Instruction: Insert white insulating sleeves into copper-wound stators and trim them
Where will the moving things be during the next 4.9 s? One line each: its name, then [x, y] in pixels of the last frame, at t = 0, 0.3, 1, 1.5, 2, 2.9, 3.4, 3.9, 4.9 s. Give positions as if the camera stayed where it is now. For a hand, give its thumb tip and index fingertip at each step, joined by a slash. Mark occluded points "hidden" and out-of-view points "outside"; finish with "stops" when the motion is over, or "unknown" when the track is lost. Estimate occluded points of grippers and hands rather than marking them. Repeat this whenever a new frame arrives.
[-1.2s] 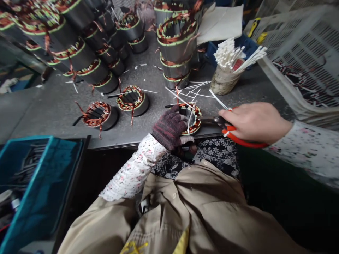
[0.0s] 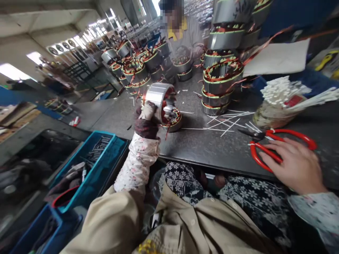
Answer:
copper-wound stator: [179, 120] [166, 111] [170, 98] stops
copper-wound stator: [222, 76] [222, 76] [225, 75] [199, 82] [208, 138] [207, 137] [209, 138] stops
red-handled scissors: [271, 143] [267, 140] [274, 141] [278, 143] [262, 146] stops
white insulating sleeve: hidden hidden hidden hidden hidden hidden [292, 104] [251, 141] [254, 169]
right hand: [262, 153]/[263, 148] [264, 153]/[265, 148] [262, 151]/[262, 148] [262, 150]/[261, 148] [236, 151]/[232, 137] [228, 118]/[230, 125] [280, 105]/[282, 106] [258, 175]/[247, 170] [270, 195]/[252, 183]

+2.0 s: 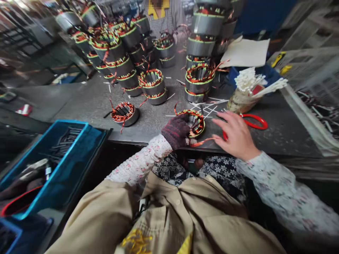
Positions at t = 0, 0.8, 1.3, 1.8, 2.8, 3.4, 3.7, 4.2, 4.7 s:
white insulating sleeve: hidden hidden [256, 93] [226, 123] [227, 145] [208, 147] [209, 144] [203, 135] [203, 135]
left hand: [196, 143]/[189, 138] [206, 141]/[204, 133] [201, 134]/[197, 133] [202, 139]/[198, 116] [203, 137]/[199, 117] [202, 137]/[199, 116] [203, 137]/[198, 117] [201, 131]/[201, 129] [200, 131]/[204, 129]
right hand: [214, 134]/[211, 122] [208, 104]/[209, 111] [247, 93]/[249, 95] [230, 149]/[222, 147] [238, 164]/[225, 156] [228, 168]/[220, 167] [223, 159]/[217, 158] [209, 135]/[204, 138] [207, 135]/[205, 140]

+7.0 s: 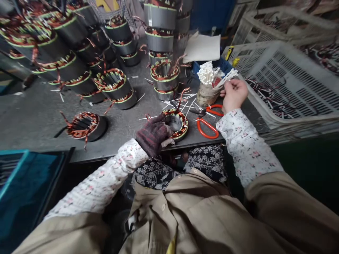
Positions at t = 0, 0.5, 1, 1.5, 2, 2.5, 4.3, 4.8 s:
copper-wound stator: [174, 125] [168, 125] [168, 124] [168, 124] [166, 124] [166, 124] [170, 127] [170, 125]
white insulating sleeve: [191, 105] [182, 97] [182, 96] [182, 96] [181, 97] [182, 98] [173, 95] [171, 91]
white insulating sleeve: [225, 80] [191, 124] [180, 130] [188, 140] [180, 135] [181, 137] hidden hidden
white insulating sleeve: hidden hidden hidden hidden hidden hidden [225, 87] [190, 143]
left hand: [174, 140]/[172, 137] [179, 136]/[175, 132] [180, 136]/[170, 114] [179, 137]/[172, 114] [177, 132]/[180, 128] [178, 133]/[181, 128] [182, 140]/[179, 136] [182, 138]/[179, 123]
right hand: [226, 78]/[224, 83] [199, 146]/[197, 147] [192, 140]/[188, 144] [197, 144]/[193, 150] [184, 134]/[183, 141] [183, 137]/[188, 149] [225, 86]/[226, 88] [204, 155]/[200, 158]

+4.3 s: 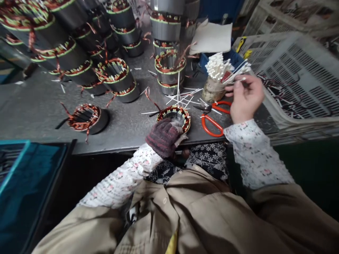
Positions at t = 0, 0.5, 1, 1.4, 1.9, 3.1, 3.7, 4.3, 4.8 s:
white insulating sleeve: [236, 81] [194, 139] [193, 139] [199, 151] [198, 149] [197, 150] [197, 152] [195, 149] [198, 149]
left hand: [186, 136]/[183, 132] [186, 134]/[183, 119] [185, 134]/[181, 114] stops
right hand: [236, 79]/[237, 82] [209, 153]/[204, 156] [209, 141]/[199, 148] [189, 146]/[190, 135] [184, 134]/[189, 138] [188, 138]/[190, 141] [185, 136]/[187, 138] [181, 131]/[187, 136] [179, 131]/[186, 140]

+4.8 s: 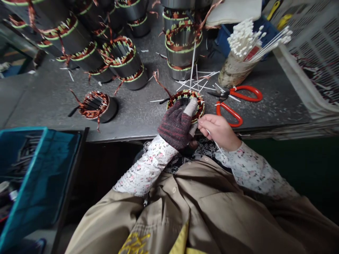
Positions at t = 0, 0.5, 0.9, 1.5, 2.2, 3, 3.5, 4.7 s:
red-handled scissors: [233, 100] [233, 100] [233, 100] [233, 100] [233, 100] [233, 100] [230, 108] [228, 112]
white insulating sleeve: [193, 64] [195, 65] [192, 66] [192, 65] [196, 61] [193, 65] [196, 67] [193, 73]
white insulating sleeve: [213, 140] [208, 131] [199, 122] [200, 120] [202, 121] [203, 126] [209, 101] hidden
left hand: [195, 123]/[197, 99] [197, 123]/[197, 99] [198, 124]/[194, 96] [195, 116]/[200, 112] [198, 119]/[200, 114] [197, 123]/[192, 121] [197, 127]/[193, 115] [190, 134]/[185, 120]
right hand: [192, 120]/[200, 130] [195, 121]/[201, 132] [194, 120]/[201, 133] [204, 121]/[199, 129] [253, 107]/[231, 130] [223, 119]/[224, 138] [215, 108]/[220, 102] [213, 112]/[214, 97]

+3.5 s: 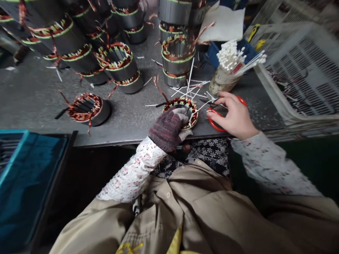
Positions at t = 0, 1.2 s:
left hand: [191, 131]/[188, 120] [184, 138]/[179, 125]
right hand: [207, 114]/[212, 108] [206, 118]/[206, 104]

